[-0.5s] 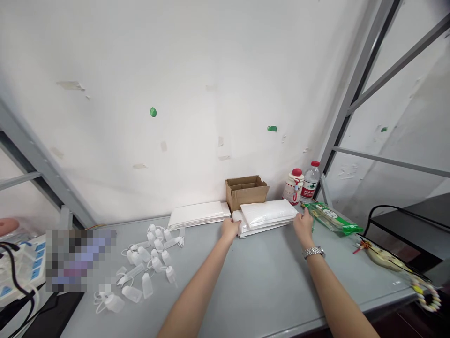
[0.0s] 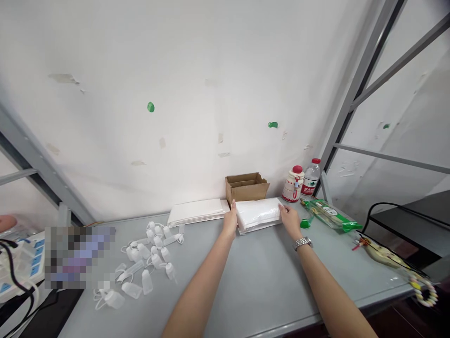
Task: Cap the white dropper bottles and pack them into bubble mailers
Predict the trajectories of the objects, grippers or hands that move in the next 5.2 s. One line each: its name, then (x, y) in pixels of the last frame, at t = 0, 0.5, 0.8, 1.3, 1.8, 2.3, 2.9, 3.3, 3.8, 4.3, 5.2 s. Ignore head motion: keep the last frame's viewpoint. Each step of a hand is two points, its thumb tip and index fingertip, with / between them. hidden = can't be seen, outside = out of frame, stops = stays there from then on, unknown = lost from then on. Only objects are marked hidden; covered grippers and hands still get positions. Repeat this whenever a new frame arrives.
white bubble mailer: (198, 209) (198, 209) (198, 209) (198, 209) (198, 209) (198, 209) (198, 209) (198, 209) (196, 210) (194, 210) (229, 281)
left hand: (236, 201)/(240, 213) (238, 206)/(235, 212) (245, 210)/(240, 213) (244, 207)/(239, 216) (242, 206)/(234, 203) (239, 210)/(241, 215) (240, 210)/(234, 203) (238, 218)/(234, 208) (210, 245)/(213, 234) (209, 244)/(211, 233) (210, 233)/(210, 231)
right hand: (281, 203)/(283, 205) (273, 203)/(281, 203) (274, 203)/(282, 202) (276, 203)/(280, 200) (275, 203)/(279, 202) (276, 202)/(281, 200) (270, 203)/(275, 197) (264, 206)/(268, 200) (204, 216)/(205, 203) (212, 210)/(210, 205) (171, 268)/(173, 256)

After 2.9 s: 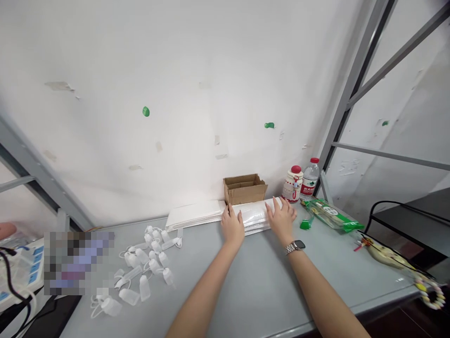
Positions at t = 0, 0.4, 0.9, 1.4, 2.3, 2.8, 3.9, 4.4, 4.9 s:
white bubble mailer: (195, 212) (195, 212) (194, 213) (192, 214) (227, 287) (220, 286) (214, 299) (218, 296) (211, 292)
white dropper bottle: (169, 277) (169, 277) (169, 277) (169, 277) (169, 274) (210, 225) hidden hidden hidden
white dropper bottle: (164, 260) (164, 260) (164, 260) (164, 260) (164, 260) (164, 260) (164, 260) (164, 259) (211, 219)
left hand: (239, 212)/(233, 205) (237, 220)/(233, 210) (209, 248)/(212, 237) (207, 247)/(210, 236) (208, 236)/(209, 234) (210, 241)/(211, 242) (205, 237)/(210, 248) (204, 238)/(203, 236) (204, 239)/(206, 242)
right hand: (268, 204)/(273, 198) (263, 207)/(267, 201) (203, 218)/(203, 206) (210, 212)/(208, 208) (169, 273)/(171, 261) (204, 226)/(205, 226) (206, 230)/(211, 235) (154, 258)/(158, 259) (207, 216)/(208, 219)

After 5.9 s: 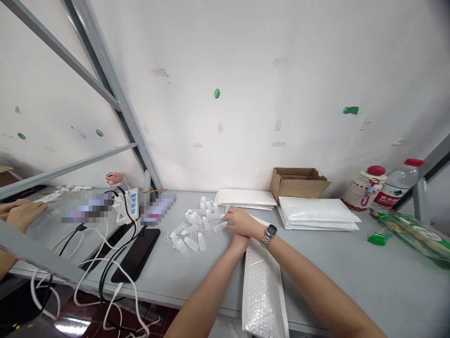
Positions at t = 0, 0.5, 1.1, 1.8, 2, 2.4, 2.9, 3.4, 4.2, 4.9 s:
white bubble mailer: (263, 284) (262, 279) (260, 273) (257, 279) (262, 265) (259, 259) (256, 264) (340, 188) (322, 203) (323, 204)
white dropper bottle: (219, 226) (221, 214) (272, 218) hidden hidden hidden hidden hidden hidden hidden
right hand: (227, 226)/(222, 222) (227, 220)/(227, 220) (271, 213)/(271, 216) (251, 216)/(257, 229) (261, 208)/(261, 210) (259, 215)/(261, 217) (257, 218)/(251, 213) (368, 188)/(372, 181) (291, 208)/(285, 206) (257, 204)/(254, 198)

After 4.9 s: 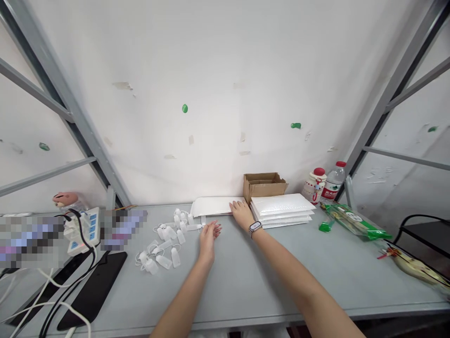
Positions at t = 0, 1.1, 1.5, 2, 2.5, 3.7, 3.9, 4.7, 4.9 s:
white bubble mailer: (219, 205) (233, 252) (242, 283) (235, 272) (223, 276) (224, 275) (225, 277) (232, 279) (233, 280)
white dropper bottle: (193, 227) (193, 228) (197, 222) (229, 217) (240, 224) hidden hidden hidden hidden
white dropper bottle: (203, 221) (203, 221) (203, 221) (203, 221) (203, 221) (203, 221) (203, 221) (216, 216) (230, 215)
right hand: (232, 210)/(229, 204) (205, 224)/(202, 221) (202, 228)/(203, 226) (228, 212)/(229, 213) (242, 224)/(241, 226) (230, 219)/(239, 231) (228, 220)/(233, 230) (219, 219)/(220, 219) (229, 211)/(231, 213)

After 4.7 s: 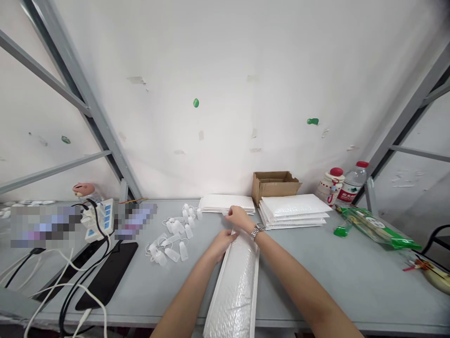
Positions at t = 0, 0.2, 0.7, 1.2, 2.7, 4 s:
white bubble mailer: (239, 278) (241, 279) (232, 276) (231, 278) (238, 273) (237, 257)
white dropper bottle: (226, 213) (241, 214) (252, 224) hidden hidden hidden
white dropper bottle: (199, 214) (199, 214) (199, 214) (199, 214) (233, 212) hidden
right hand: (227, 216)/(228, 217) (238, 209)/(240, 211) (252, 226)/(252, 226) (239, 225)/(243, 229) (238, 212)/(238, 207) (245, 211)/(241, 211)

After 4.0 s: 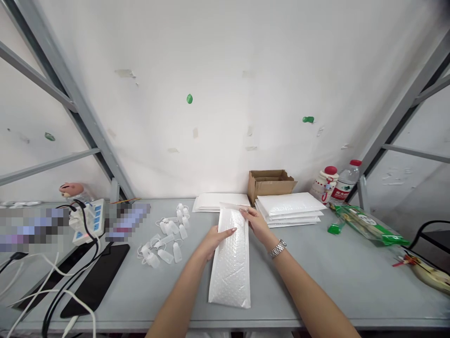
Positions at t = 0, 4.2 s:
white bubble mailer: (231, 256) (298, 200)
white bubble mailer: (219, 200) (233, 267)
left hand: (237, 228)/(236, 226) (223, 225)/(223, 226)
right hand: (240, 210)/(236, 210) (197, 204)/(197, 205)

